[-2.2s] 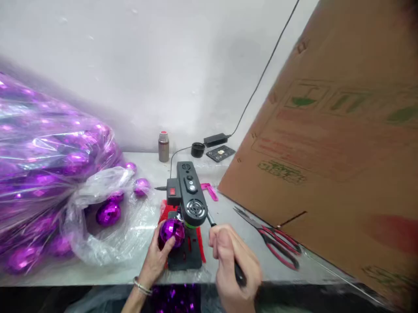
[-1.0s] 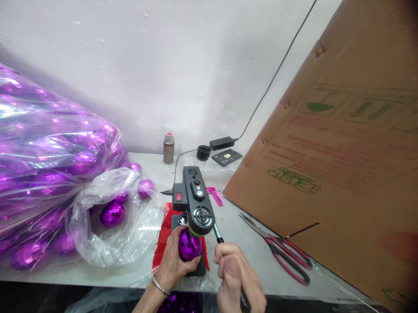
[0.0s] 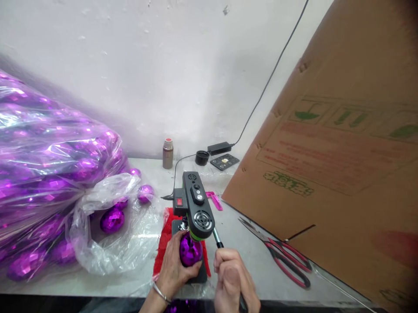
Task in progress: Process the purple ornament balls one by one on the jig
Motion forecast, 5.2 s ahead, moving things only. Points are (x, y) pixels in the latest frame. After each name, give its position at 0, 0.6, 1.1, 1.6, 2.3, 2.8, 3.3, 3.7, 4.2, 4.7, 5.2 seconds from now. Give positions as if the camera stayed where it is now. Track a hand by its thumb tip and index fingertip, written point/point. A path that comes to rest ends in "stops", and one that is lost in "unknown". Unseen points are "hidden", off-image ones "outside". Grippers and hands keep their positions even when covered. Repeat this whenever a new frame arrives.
purple faceted ornament ball: (191, 250) (191, 249) (191, 247) (179, 304) hidden hidden hidden hidden hidden hidden hidden
purple faceted ornament ball: (112, 220) (112, 220) (112, 220) (112, 220) (126, 221) (180, 248) (182, 250) (189, 249) stops
metal drill press lever with black grip: (229, 270) (228, 269) (235, 256) (228, 263) (231, 263) (233, 260) (233, 261) (234, 262) (231, 266) stops
left hand: (195, 260)/(186, 232) (195, 259)/(187, 231) (196, 260)/(187, 230) (168, 296)/(165, 275) (124, 212)/(125, 213) (187, 255)/(173, 230) (188, 260)/(175, 235) (198, 260)/(184, 231) stops
right hand: (229, 262)/(217, 283) (226, 265)/(215, 283) (228, 238)/(222, 269) (222, 247)/(218, 273) (224, 245)/(219, 271) (227, 241)/(223, 272) (228, 245)/(221, 272) (226, 248)/(218, 271) (228, 258)/(217, 280) (228, 262)/(216, 281) (225, 263)/(217, 283)

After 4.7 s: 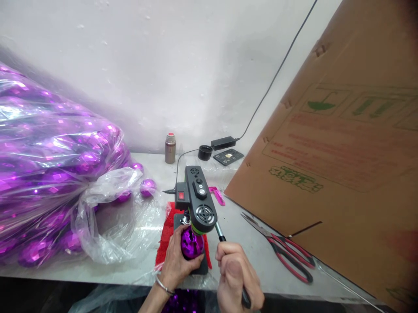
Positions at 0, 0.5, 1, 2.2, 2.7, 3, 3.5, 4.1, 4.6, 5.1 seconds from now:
purple faceted ornament ball: (148, 188) (148, 188) (148, 188) (148, 188) (149, 191) (150, 192) (167, 232) (187, 244) (192, 243) (191, 243)
metal drill press lever with black grip: (232, 263) (231, 263) (230, 261) hidden hidden hidden (238, 256) (237, 257) (234, 261) (231, 261)

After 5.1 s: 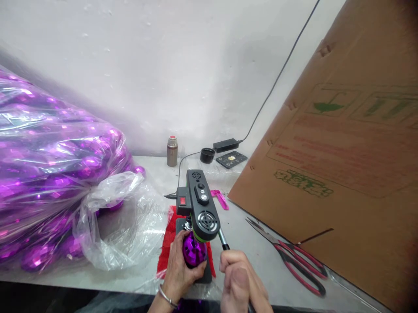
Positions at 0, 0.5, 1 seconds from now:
right hand: (235, 263)/(224, 291) (232, 275)/(217, 295) (237, 254)/(225, 284)

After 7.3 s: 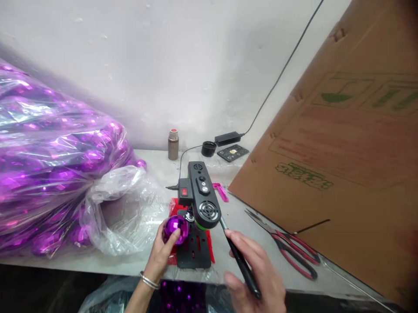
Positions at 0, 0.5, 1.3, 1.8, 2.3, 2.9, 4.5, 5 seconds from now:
purple faceted ornament ball: (176, 230) (190, 241) (196, 238) (195, 239) (195, 239) (196, 239) hidden hidden
metal drill press lever with black grip: (239, 256) (238, 255) (241, 252) (235, 259) (235, 257) (232, 258) (230, 253) (229, 252)
left hand: (176, 226)/(172, 218) (196, 251)/(183, 226) (200, 249)/(190, 221) stops
right hand: (223, 268)/(230, 234) (229, 258)/(218, 238) (237, 242)/(222, 239) (234, 254)/(215, 250) (235, 266)/(215, 258) (236, 259)/(221, 277) (236, 245)/(228, 277) unknown

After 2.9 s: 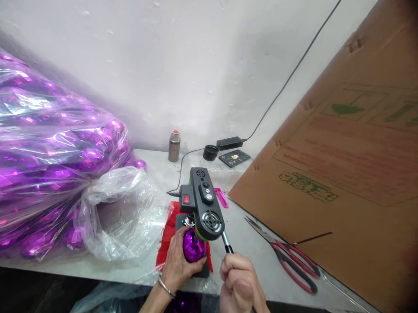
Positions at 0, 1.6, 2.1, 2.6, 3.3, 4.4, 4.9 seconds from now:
purple faceted ornament ball: hidden hidden hidden (132, 202) (159, 240) (189, 248) (191, 244)
metal drill press lever with black grip: (238, 275) (238, 268) (236, 267) (235, 265) (245, 269) stops
right hand: (241, 275)/(223, 292) (241, 259)/(231, 293) unknown

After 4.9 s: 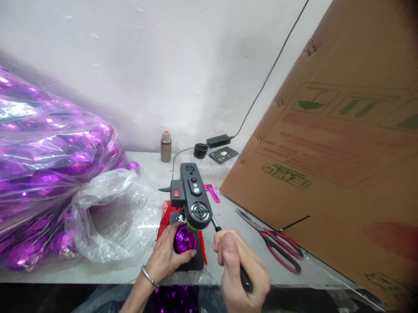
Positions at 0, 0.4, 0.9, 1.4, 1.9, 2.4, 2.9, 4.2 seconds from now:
purple faceted ornament ball: (185, 240) (186, 241) (168, 232) (176, 237) (188, 241) stops
metal drill press lever with black grip: (231, 252) (230, 253) (231, 254) (231, 252) (231, 251) (228, 260) (228, 261) (223, 262)
left hand: (193, 251)/(186, 226) (193, 252)/(187, 229) (165, 225)/(168, 221) (183, 241)/(170, 224) (193, 251)/(182, 224) stops
right hand: (223, 238)/(214, 261) (224, 239)/(218, 266) (224, 241)/(218, 267) (223, 237)/(221, 265) (223, 239)/(221, 266) (225, 251)/(216, 276) (227, 257)/(217, 278) (223, 261)/(212, 281)

